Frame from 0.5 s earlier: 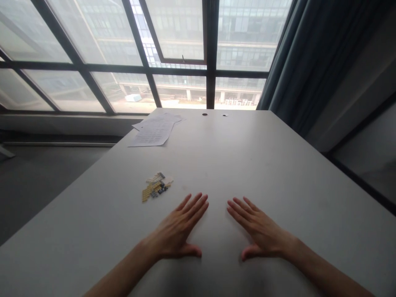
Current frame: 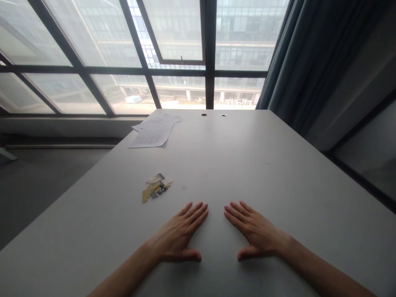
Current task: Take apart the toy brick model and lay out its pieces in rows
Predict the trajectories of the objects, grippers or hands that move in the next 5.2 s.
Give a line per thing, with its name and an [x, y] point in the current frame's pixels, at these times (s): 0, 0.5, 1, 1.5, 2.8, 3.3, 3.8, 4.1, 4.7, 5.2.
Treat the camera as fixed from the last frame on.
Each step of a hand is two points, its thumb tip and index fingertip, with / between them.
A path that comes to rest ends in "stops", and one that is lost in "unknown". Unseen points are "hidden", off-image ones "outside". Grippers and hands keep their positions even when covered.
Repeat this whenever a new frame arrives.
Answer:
pile of toy bricks: [157, 187] [160, 182] [218, 184] [205, 182] [207, 177] stops
wide tan toy plate: hidden hidden hidden hidden [200, 177] [194, 176] [203, 195] [205, 197] stops
left hand: [202, 261]/[211, 213] [164, 183]/[157, 170] [219, 192]/[221, 180] [207, 198]/[204, 176] [198, 184]/[201, 172] [197, 182]/[194, 172] [206, 203]/[203, 189] [207, 205]/[204, 190] [201, 198]/[200, 194] [202, 198]/[200, 201]
right hand: [239, 259]/[224, 215] [235, 231]/[233, 225] [216, 206]/[222, 175] [204, 194]/[205, 169] [213, 189]/[215, 172] [213, 182]/[217, 167] [205, 200]/[201, 201] [207, 199]/[203, 201] [206, 205]/[209, 197] [211, 195]/[209, 203]

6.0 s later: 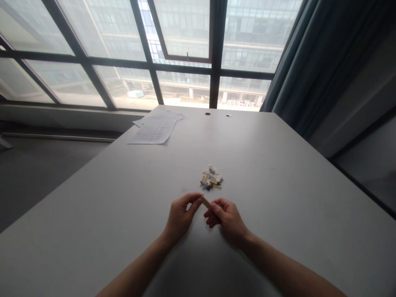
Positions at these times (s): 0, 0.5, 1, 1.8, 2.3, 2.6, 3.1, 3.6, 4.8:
wide tan toy plate: [206, 202] [206, 204] [192, 204] stops
narrow tan toy plate: hidden hidden hidden [204, 177] [204, 177] [201, 179] [214, 196] stops
left hand: [201, 199]/[202, 197] [208, 215]/[206, 196] [193, 212]/[195, 197] [195, 194]/[198, 181] [201, 186]/[203, 175] [201, 185]/[201, 172] [213, 205]/[214, 190] [214, 207]/[214, 192] [214, 209]/[214, 191]
right hand: [212, 203]/[210, 208] [208, 207]/[209, 213] [208, 209]/[206, 208] [213, 210]/[209, 207] [214, 210]/[210, 207] [215, 203]/[212, 199] [213, 200]/[212, 205] [215, 199]/[209, 205] [214, 208]/[212, 190]

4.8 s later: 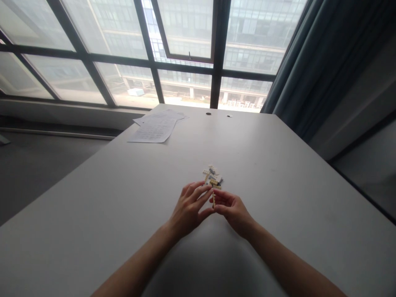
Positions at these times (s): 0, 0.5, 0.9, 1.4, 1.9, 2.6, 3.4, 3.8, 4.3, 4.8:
narrow tan toy plate: [213, 199] [214, 200] [209, 206] [199, 206] [195, 204] stops
left hand: [214, 209]/[215, 191] [217, 208]/[215, 192] [189, 209]/[191, 191] [189, 212]/[193, 197] [190, 211]/[193, 197] [190, 211]/[193, 193] [207, 178]/[202, 179] [204, 176]/[204, 179] [206, 197]/[208, 200] [206, 199]/[207, 201]
right hand: [214, 209]/[212, 191] [217, 207]/[211, 193] [207, 216]/[207, 201] [199, 216]/[200, 200] [198, 211]/[197, 200] [200, 211]/[197, 197] [224, 208]/[221, 200] [224, 207]/[221, 200] [217, 196]/[216, 194] [217, 199]/[218, 197]

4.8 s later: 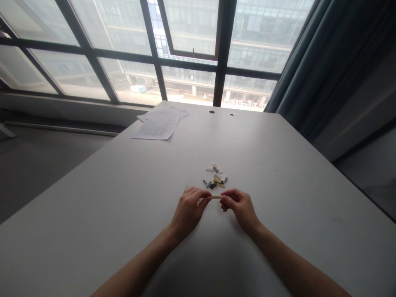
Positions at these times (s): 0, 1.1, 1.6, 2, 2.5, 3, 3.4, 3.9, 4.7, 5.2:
narrow tan toy plate: [216, 197] [218, 197] [216, 202] [204, 204] stops
left hand: [210, 197]/[211, 199] [219, 206]/[217, 203] [211, 201]/[211, 204] [194, 212]/[196, 193] [197, 210]/[200, 194] [197, 210]/[200, 195] [198, 210]/[201, 195] [197, 210]/[200, 194] [206, 186]/[210, 180] [216, 177]/[219, 178]
right hand: [221, 197]/[222, 196] [220, 205]/[219, 187] [217, 210]/[214, 191] [205, 212]/[202, 195] [203, 211]/[202, 194] [203, 210]/[201, 194] [203, 210]/[201, 194] [206, 207]/[204, 191] [234, 189]/[233, 182] [235, 188]/[233, 183]

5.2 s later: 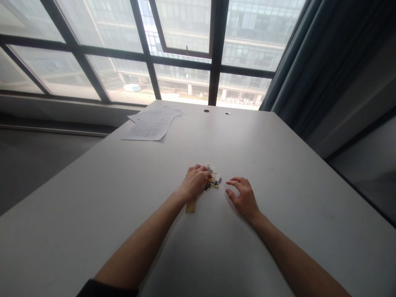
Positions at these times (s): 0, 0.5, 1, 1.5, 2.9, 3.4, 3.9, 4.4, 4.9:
short tan toy brick: [212, 180] [214, 192] [212, 196] [215, 199] [210, 201] [205, 203] stops
left hand: [210, 178]/[213, 179] [209, 195]/[213, 192] [209, 200]/[211, 193] [212, 200]/[211, 203] [203, 192]/[202, 193] [192, 197]/[194, 192] [191, 197]/[193, 192] [187, 192]/[190, 189] [188, 194]/[192, 192]
right hand: [229, 189]/[226, 184] [219, 189]/[214, 201] [215, 204]/[214, 195] [219, 192]/[218, 206] [211, 209]/[210, 196] [207, 209]/[205, 197] [220, 189]/[218, 182] [210, 187]/[208, 182] [217, 183]/[214, 182]

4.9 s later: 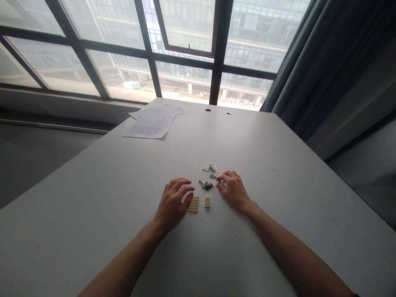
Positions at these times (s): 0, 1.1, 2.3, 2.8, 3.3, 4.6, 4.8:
small gray toy brick: [212, 169] [212, 169] [212, 169] [212, 179] [208, 204] [215, 200] [212, 202]
left hand: [191, 193]/[194, 191] [192, 193]/[194, 191] [192, 193]/[195, 192] [195, 194]/[197, 187] [212, 211]/[210, 203] [204, 211]/[211, 206] [204, 213]/[212, 207]
right hand: [219, 183]/[216, 181] [213, 192]/[207, 190] [216, 171]/[208, 167] [212, 183]/[207, 177] [213, 199]/[208, 208] [219, 204]/[214, 194] [214, 208]/[210, 197]

